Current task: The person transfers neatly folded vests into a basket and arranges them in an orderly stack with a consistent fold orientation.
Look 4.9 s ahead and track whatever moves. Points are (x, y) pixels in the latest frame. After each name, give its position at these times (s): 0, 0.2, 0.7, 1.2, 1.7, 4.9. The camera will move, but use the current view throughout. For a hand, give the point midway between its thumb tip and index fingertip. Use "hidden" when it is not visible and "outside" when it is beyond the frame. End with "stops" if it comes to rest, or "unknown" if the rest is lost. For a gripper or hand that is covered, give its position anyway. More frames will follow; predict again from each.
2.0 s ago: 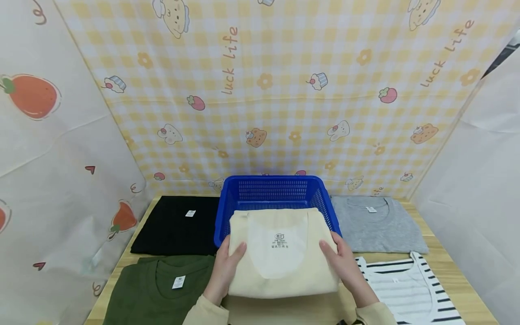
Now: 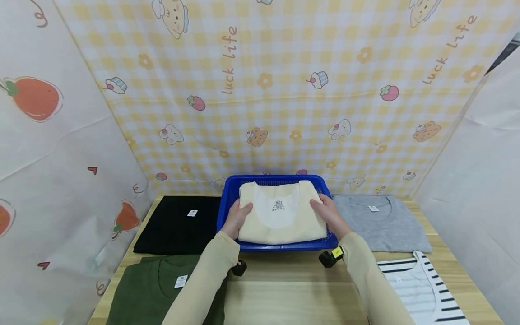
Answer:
right hand: (309, 199) (307, 197) (305, 196) (304, 198) (303, 203) (305, 210)

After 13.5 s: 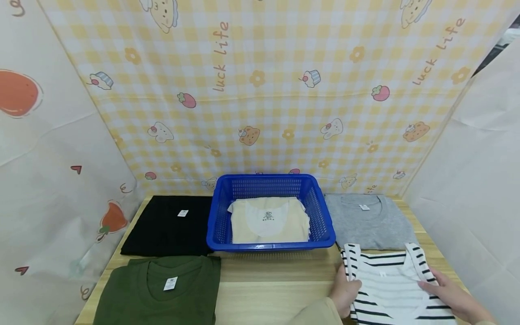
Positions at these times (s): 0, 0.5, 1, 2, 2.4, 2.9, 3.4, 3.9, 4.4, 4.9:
black-and-white striped vest: (393, 289) (392, 282) (383, 273) (349, 250) (334, 242) (316, 232) (300, 225) (289, 218) (280, 215) (276, 212)
left hand: (355, 277) (355, 268) (342, 254) (312, 233) (298, 226) (282, 216) (267, 209) (256, 204) (249, 202) (246, 198)

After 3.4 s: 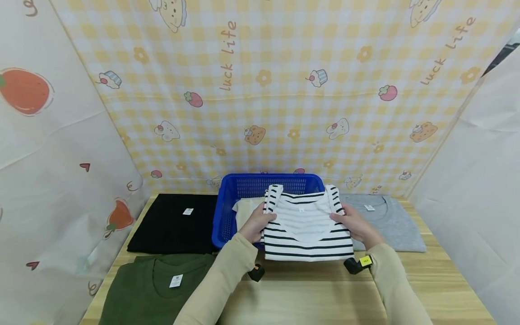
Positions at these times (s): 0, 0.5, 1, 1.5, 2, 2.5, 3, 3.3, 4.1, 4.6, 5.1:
black-and-white striped vest: (306, 225) (294, 218) (285, 214) (280, 211) (279, 212) stops
left hand: (272, 209) (262, 204) (254, 201) stops
right hand: (328, 211) (315, 205) (308, 200) (302, 197) (300, 199) (298, 200) stops

